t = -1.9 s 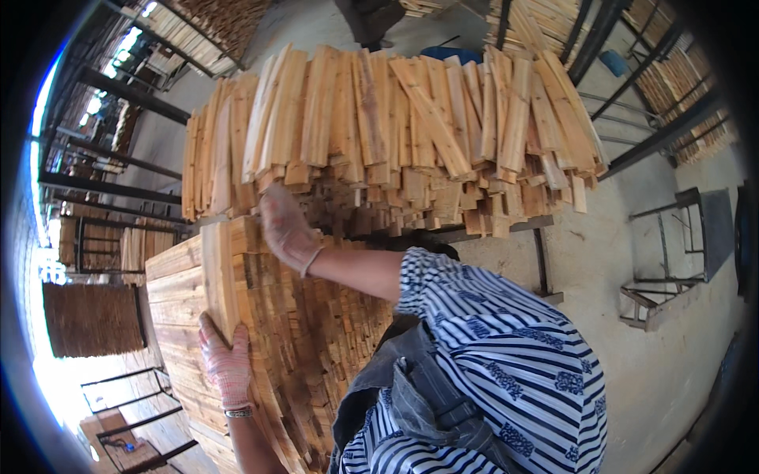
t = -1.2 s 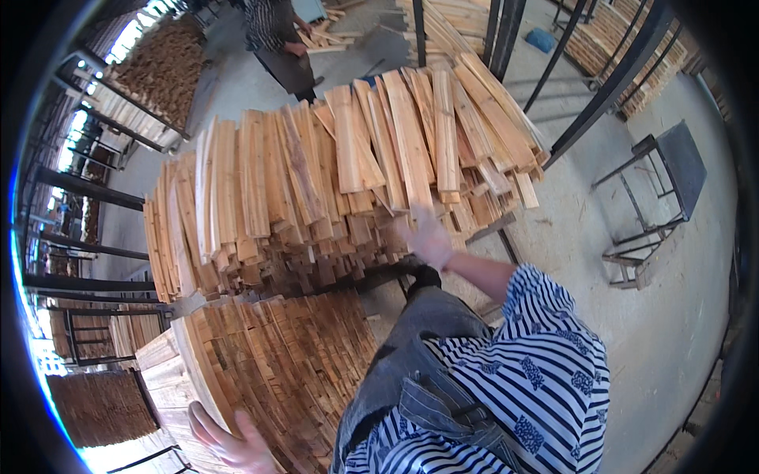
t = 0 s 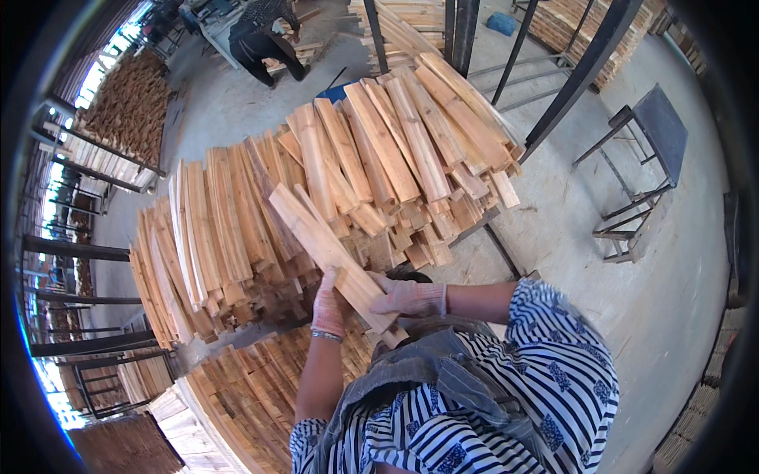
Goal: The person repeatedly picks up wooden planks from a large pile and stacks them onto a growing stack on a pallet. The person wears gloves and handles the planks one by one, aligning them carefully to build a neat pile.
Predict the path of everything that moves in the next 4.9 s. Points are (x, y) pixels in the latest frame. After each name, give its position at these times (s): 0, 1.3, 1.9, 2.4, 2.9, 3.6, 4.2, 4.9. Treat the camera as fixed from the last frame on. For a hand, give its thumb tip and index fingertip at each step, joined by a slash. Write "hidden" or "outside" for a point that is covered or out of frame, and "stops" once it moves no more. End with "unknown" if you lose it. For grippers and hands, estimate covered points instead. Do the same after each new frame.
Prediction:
small bunch of pale wooden planks: (332, 256) (165, 365) hidden hidden outside outside outside hidden
thin bunch of wooden planks: (397, 335) (258, 216) outside outside (213, 459) (204, 470) outside (167, 434)
left hand: (332, 265)/(344, 260) (244, 357)/(220, 342) unknown
right hand: (370, 311)/(359, 278) (304, 239)/(283, 205) outside outside (216, 441)/(191, 441) (205, 457)/(192, 456) (199, 445)/(197, 450) outside

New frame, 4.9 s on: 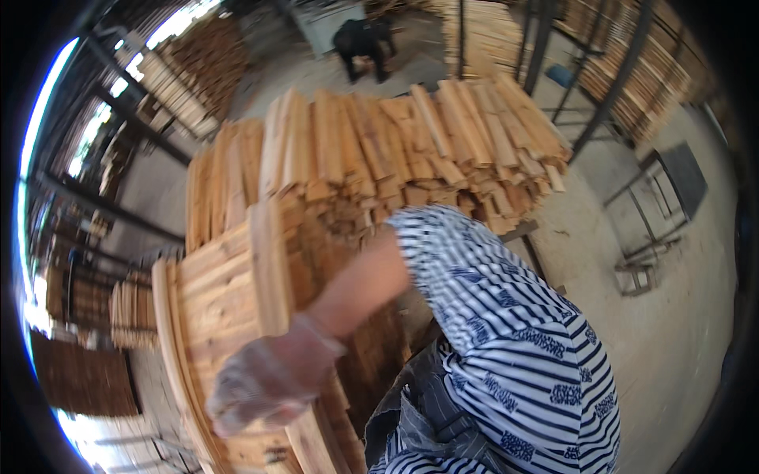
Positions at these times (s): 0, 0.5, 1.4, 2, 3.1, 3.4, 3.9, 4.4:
bundle of pale narrow wooden planks: hidden (496, 126) (511, 123) (513, 116) (524, 128) (531, 151) (523, 140) (483, 98)
wide golden wooden plank: hidden (535, 116) (539, 120) (533, 114) (536, 133) (545, 159) (539, 145) (497, 70)
bunch of tan wooden planks: hidden hidden (547, 121) (544, 119) (548, 128) (556, 153) (543, 130) (503, 48)
left hand: outside (192, 406)/(155, 401) (503, 167)/(498, 171) (505, 160)/(500, 168) (523, 179)/(507, 162) (512, 175)/(511, 181) (523, 167)/(511, 171) (526, 113)/(486, 107)
right hand: (265, 418)/(228, 417) (494, 227)/(500, 233) (553, 153)/(553, 166) (543, 149)/(548, 164) (550, 168)/(536, 178) (547, 200)/(534, 212) (538, 170)/(532, 176) (513, 108)/(491, 106)

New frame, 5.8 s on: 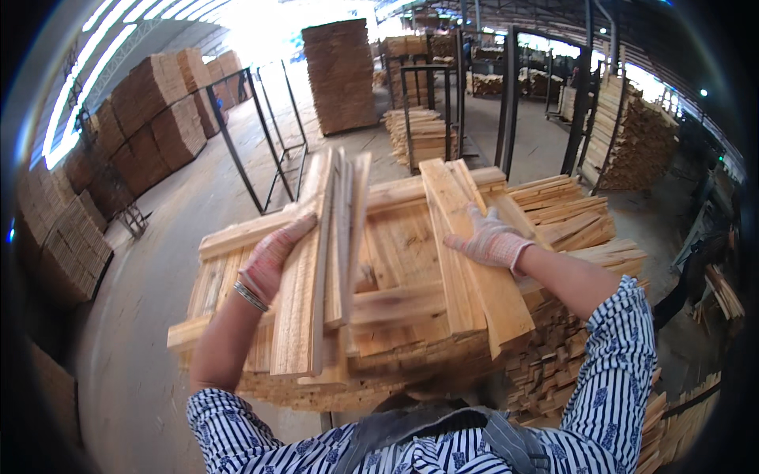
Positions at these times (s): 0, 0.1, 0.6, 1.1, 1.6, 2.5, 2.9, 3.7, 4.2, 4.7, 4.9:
bundle of pale narrow wooden planks: (318, 261) (293, 269) (283, 276) (233, 294) (232, 299) (248, 302) stops
wide golden wooden plank: (477, 249) (471, 255) (444, 258) (389, 264) (389, 264) (344, 269) (278, 277) stops
bunch of tan wooden planks: (457, 267) (448, 273) (419, 252) (419, 252) (419, 252) (419, 252) (419, 252) (337, 268) (317, 277) stops
flat light wooden plank: hidden hidden (419, 243) (419, 243) (419, 243) (419, 243) (419, 243) (419, 243) (419, 243) (438, 252) (386, 260)
left hand: (315, 216)/(338, 226) (294, 238)/(301, 234) (303, 251)/(279, 234) (250, 283)/(227, 263) (237, 269)/(240, 271) (238, 282)/(236, 284) (234, 270)/(233, 271) (242, 264)/(229, 265) (242, 261)/(231, 255) (240, 264)/(229, 260) (238, 266)/(228, 262)
right hand: (452, 241)/(479, 203) (448, 243)/(474, 203) (409, 246)/(419, 208) (299, 246)/(333, 213) (240, 287)/(263, 249) (313, 263)/(329, 236) (314, 239)/(335, 217) (337, 233)/(338, 235) (291, 256)/(320, 221) (436, 242)/(456, 205) (391, 241)/(409, 212)

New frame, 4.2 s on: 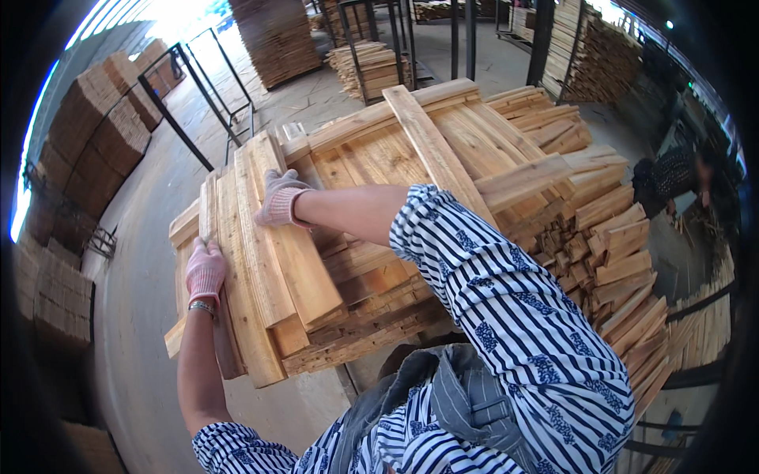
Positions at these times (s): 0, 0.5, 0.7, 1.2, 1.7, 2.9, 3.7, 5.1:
bundle of pale narrow wooden planks: (231, 278) (231, 278) (231, 278) (226, 282) (209, 303) (204, 263) hidden hidden
wide golden wooden plank: (261, 237) (261, 237) (261, 237) (258, 246) (227, 274) hidden hidden hidden
bunch of tan wooden planks: (296, 231) (298, 237) (298, 237) (305, 233) (272, 262) (235, 279) hidden hidden
flat light wooden plank: (439, 160) (433, 167) (386, 184) (310, 220) (266, 245) (258, 265) hidden hidden
left hand: (212, 241)/(200, 240) (211, 245)/(199, 246) (211, 248)/(199, 249) (216, 243)/(204, 251) (191, 266)/(194, 275) (184, 266)/(194, 271) (465, 347)/(463, 348) (617, 321)/(617, 297)
right hand: (263, 218)/(284, 171) (415, 162)/(426, 121) (367, 171)/(377, 137) (298, 180)/(318, 162) (262, 220)/(282, 195) (230, 252)/(242, 232) (604, 371)/(601, 380) (612, 336)/(598, 348)

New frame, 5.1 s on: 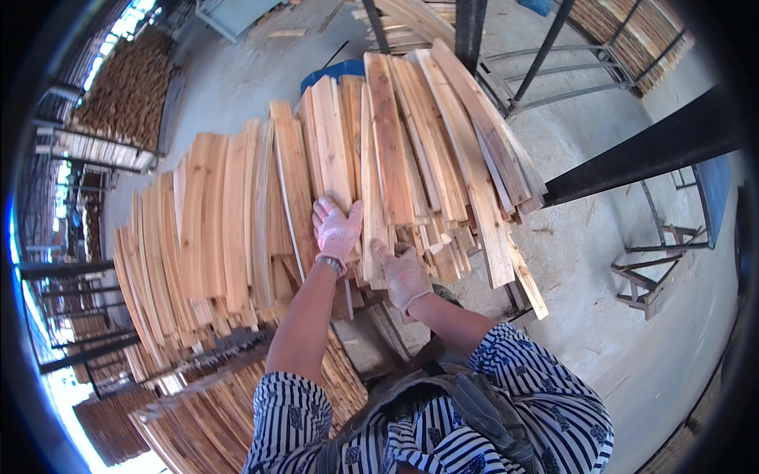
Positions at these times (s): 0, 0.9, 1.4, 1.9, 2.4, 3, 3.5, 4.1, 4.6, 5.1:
bundle of reddish wooden planks: (334, 160) (373, 265) (336, 275) (231, 403) outside outside outside outside stops
pale knotty wooden plank: (372, 196) (408, 250) (378, 239) (243, 330) (188, 473) outside outside outside outside outside
bunch of broad wooden planks: (391, 148) (404, 260) (375, 258) (224, 378) outside (174, 469) (173, 465) outside outside (172, 457)
left hand: (358, 206)/(319, 199) (388, 300)/(394, 292) (370, 301)/(344, 278) (296, 421)/(251, 404) outside outside outside outside stops
right hand: (375, 245)/(398, 253) (414, 292)/(410, 294) (396, 298)/(398, 272) (306, 390)/(291, 366) outside outside/(171, 459) outside/(156, 462) outside outside (177, 464)/(151, 446)

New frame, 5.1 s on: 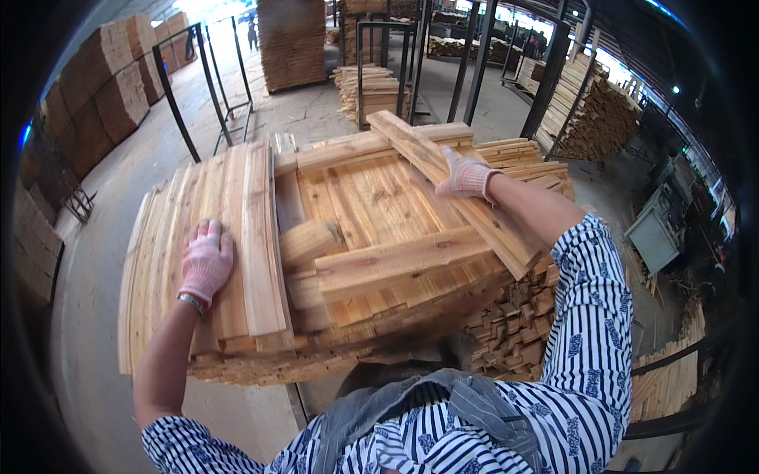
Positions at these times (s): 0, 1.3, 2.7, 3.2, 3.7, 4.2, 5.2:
bunch of broad wooden planks: (457, 190) (434, 188) hidden hidden hidden hidden hidden
bundle of mixed wooden planks: (586, 434) (586, 434) (586, 434) (576, 435) (579, 436) (581, 424) (573, 424)
left hand: (226, 235)/(214, 222) (225, 235)/(214, 223) (440, 369)/(438, 361) (459, 393)/(462, 389) (545, 452)/(538, 447) (568, 442)/(576, 422) (560, 433)/(562, 415)
right hand: (442, 188)/(450, 146) (408, 179)/(416, 143) (564, 422)/(571, 428) (574, 447)/(577, 455) (579, 443)/(577, 453) (567, 445)/(571, 454) (556, 437)/(554, 448)

